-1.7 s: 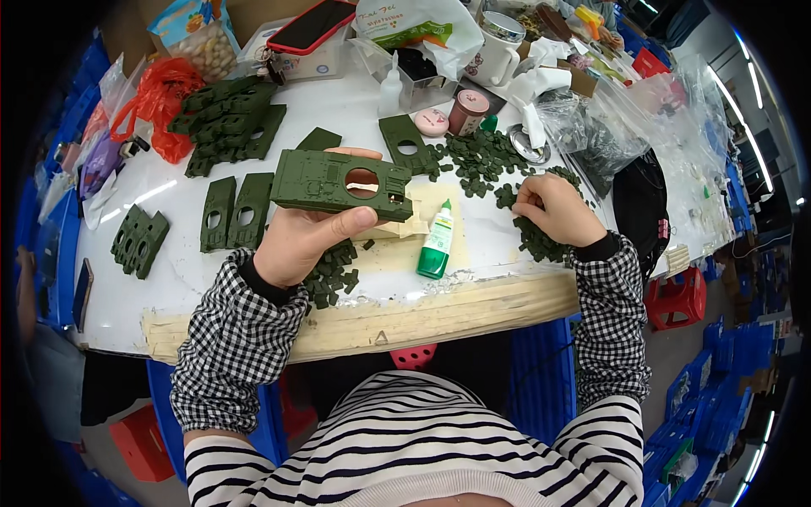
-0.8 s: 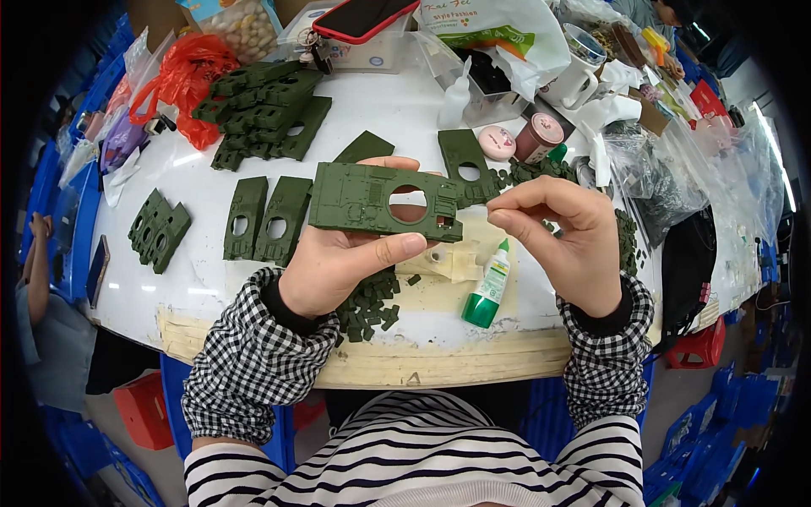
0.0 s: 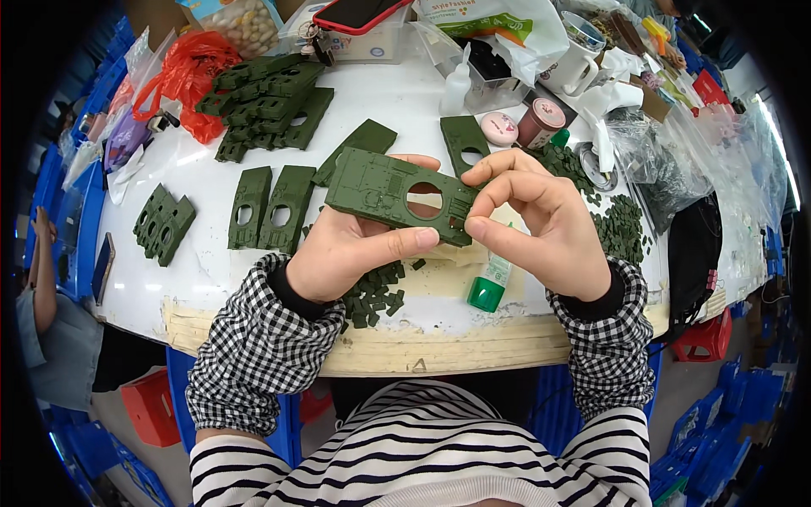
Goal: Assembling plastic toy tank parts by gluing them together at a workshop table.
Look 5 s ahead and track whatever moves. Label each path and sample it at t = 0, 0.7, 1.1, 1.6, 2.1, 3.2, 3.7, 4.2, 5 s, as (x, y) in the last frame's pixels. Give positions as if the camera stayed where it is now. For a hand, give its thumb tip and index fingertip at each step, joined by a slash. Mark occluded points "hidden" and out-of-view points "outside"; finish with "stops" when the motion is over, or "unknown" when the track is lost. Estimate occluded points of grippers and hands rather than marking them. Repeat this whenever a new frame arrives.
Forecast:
green toy tank hull: (402, 195) (402, 197) (401, 197) (403, 199) (392, 189) (390, 189) (387, 190) (414, 159) (199, 227)
left hand: (432, 240)/(428, 163) (430, 241)/(428, 164) (432, 245)/(430, 166) (430, 247)/(431, 167) (424, 233)/(421, 148) (420, 241)/(419, 141) (422, 244)/(419, 143) (384, 166)/(419, 137) (193, 210)/(196, 196)
right hand: (474, 231)/(474, 222) (470, 231)/(473, 223) (468, 230)/(473, 220) (467, 233)/(477, 222) (469, 237)/(457, 217) (465, 249)/(455, 210) (460, 249)/(474, 167) (458, 226)/(489, 156) (462, 222)/(463, 187)

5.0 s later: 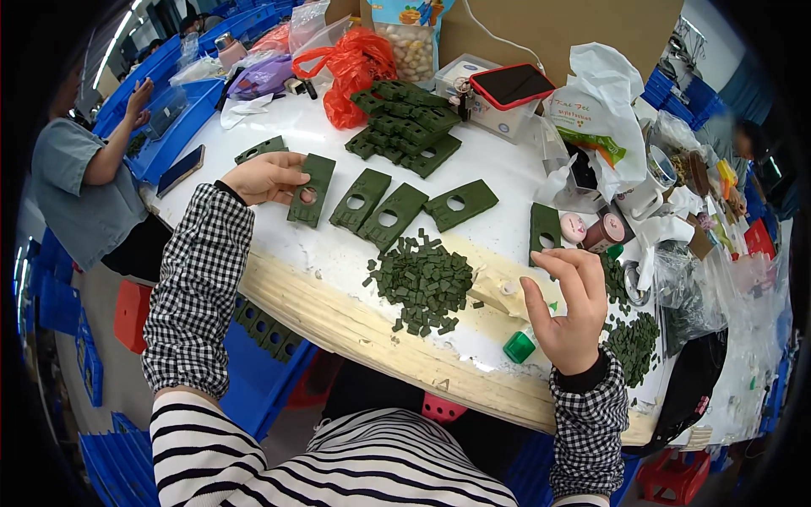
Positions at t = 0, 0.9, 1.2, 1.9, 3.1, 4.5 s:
green toy tank hull: (310, 190) (339, 188) stops
green toy tank hull: (288, 179) (288, 179) (285, 176) (567, 249) (541, 242) (536, 248)
left hand: (305, 174)/(307, 165) (305, 163)/(303, 147) (275, 198)/(267, 184) (510, 266)/(544, 214) (494, 267)/(523, 216) (498, 269)/(524, 223)
right hand: (528, 283)/(541, 256) (530, 283)/(541, 260) (554, 270)/(566, 250) (587, 291)/(594, 287) (588, 277)/(595, 269) (590, 260)/(583, 252)

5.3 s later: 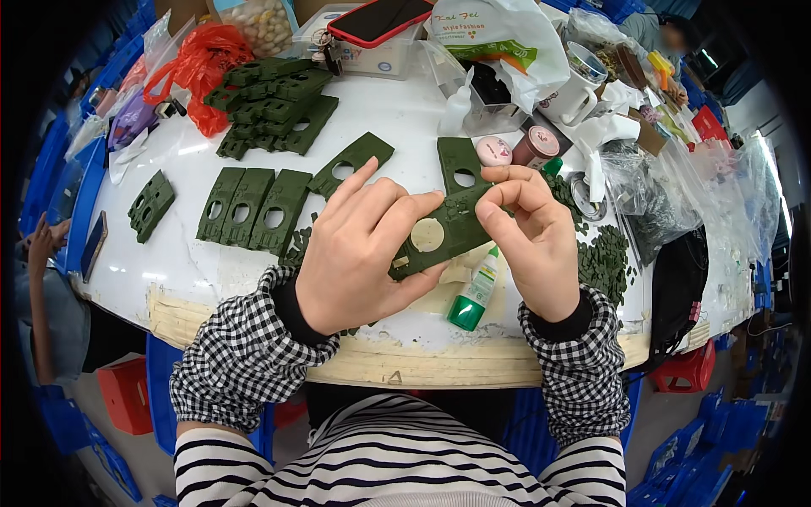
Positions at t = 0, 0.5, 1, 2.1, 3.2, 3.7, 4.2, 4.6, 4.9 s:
green toy tank hull: (450, 228) (448, 228) (447, 229) (448, 231) (451, 231) (461, 206) (423, 138) stops
left hand: (425, 260)/(437, 201) (424, 261)/(436, 201) (422, 263)/(436, 201) (423, 261)/(438, 204) (426, 262)/(448, 204) (429, 243)/(432, 164) (410, 186)/(372, 116) stops
right hand: (478, 213)/(478, 209) (471, 213)/(475, 210) (468, 217)/(475, 211) (470, 214)/(483, 212) (478, 211)/(490, 182) (525, 179)/(520, 153) (397, 335)/(375, 312) (392, 337)/(372, 312) (389, 336)/(372, 307)

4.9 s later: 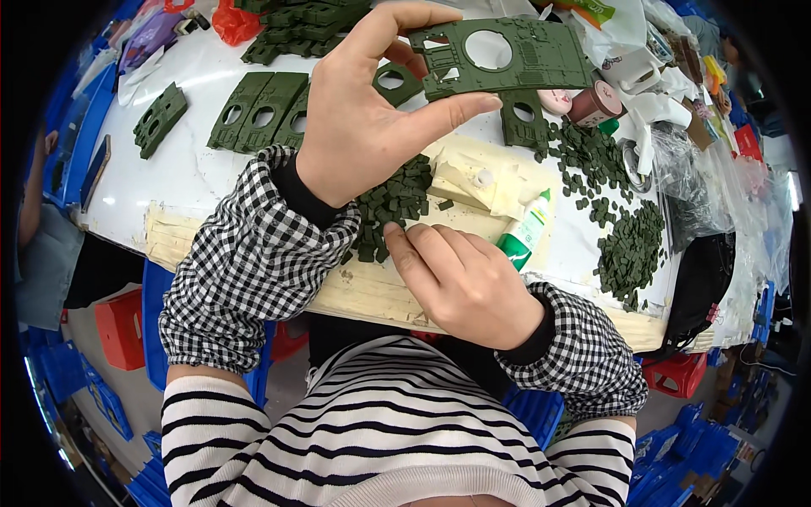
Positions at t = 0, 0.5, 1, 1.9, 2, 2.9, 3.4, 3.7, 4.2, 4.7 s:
green toy tank hull: (504, 57) (506, 90) (529, 190) (525, 213) (526, 214) (524, 214) (518, 231) (440, 238) (482, 111) (447, 94)
small green plastic part: hidden (565, 148) (596, 149) (508, 198) (507, 199) (503, 199) hidden hidden hidden hidden
left hand: (484, 102)/(447, 19) (472, 129)/(465, 51) (488, 224)/(516, 120) (490, 249)/(529, 153) (491, 249)/(530, 153) (489, 252)/(531, 156) (501, 228)/(539, 135) (485, 154)/(518, 124) (497, 173)/(502, 91) (456, 118)/(472, 68)
right hand: (421, 270)/(407, 233) (562, 170)/(564, 141) (597, 164)/(588, 154) (514, 211)/(523, 203) (515, 213)/(522, 203) (511, 213)/(525, 205) (571, 163)/(550, 142) (548, 217)/(553, 109) (517, 204)/(556, 123) (681, 201)/(678, 188)

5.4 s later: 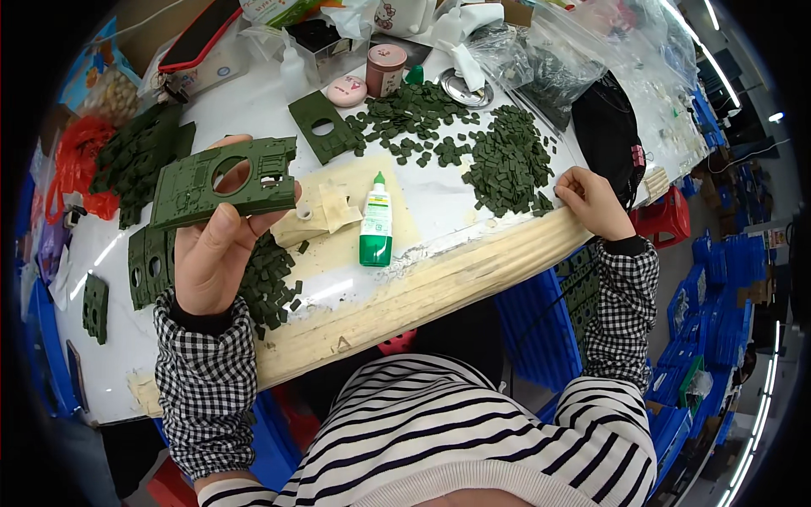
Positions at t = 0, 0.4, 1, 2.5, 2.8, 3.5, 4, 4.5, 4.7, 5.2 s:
green toy tank hull: (224, 181) (230, 182) (244, 180) (257, 181) (256, 182) (256, 182) (250, 181) (256, 185) (247, 182) (273, 135)
small green plastic part: hidden (550, 187) (350, 106) (315, 188) (315, 188) (313, 189) hidden hidden hidden hidden
left hand: (218, 203)/(242, 140) (226, 197)/(243, 141) (270, 209)/(265, 136) (284, 204)/(278, 140) (283, 203)/(277, 139) (284, 205)/(274, 137) (282, 208)/(271, 133) (287, 217)/(274, 135) (276, 213)/(268, 129) (241, 159)/(271, 132)
right hand: (558, 191)/(563, 190) (554, 187)/(557, 186) (368, 115)/(358, 94) (325, 193)/(326, 186) (324, 192)/(328, 186) (327, 191)/(330, 177) (321, 178)/(322, 159) (316, 186)/(317, 151) (311, 214)/(301, 123) (330, 179)/(323, 108)

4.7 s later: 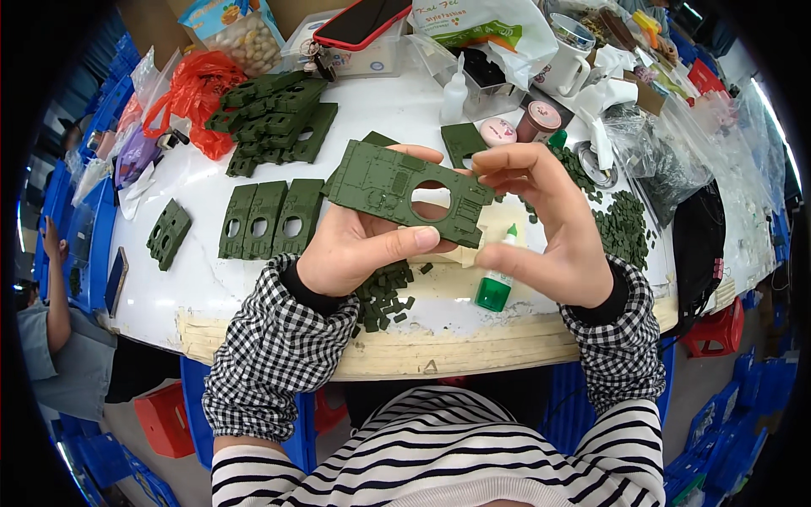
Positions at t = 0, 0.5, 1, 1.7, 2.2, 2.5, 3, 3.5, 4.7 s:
green toy tank hull: (409, 193) (433, 160) (214, 194) (211, 224) stops
left hand: (438, 235)/(436, 149) (406, 168)/(435, 153) (208, 185)/(237, 162) (205, 213)/(207, 208) (217, 169)/(209, 166) (371, 31)/(339, 19) (394, 25)/(357, 13) (374, 18)/(346, 7) (308, 178)/(296, 167)
right hand: (468, 248)/(481, 162) (478, 217)/(499, 155) (482, 210)/(496, 156) (472, 217)/(478, 189) (468, 218)/(475, 192) (461, 225)/(469, 198) (461, 229)/(469, 203) (459, 226)/(469, 201) (413, 21)/(437, 39)

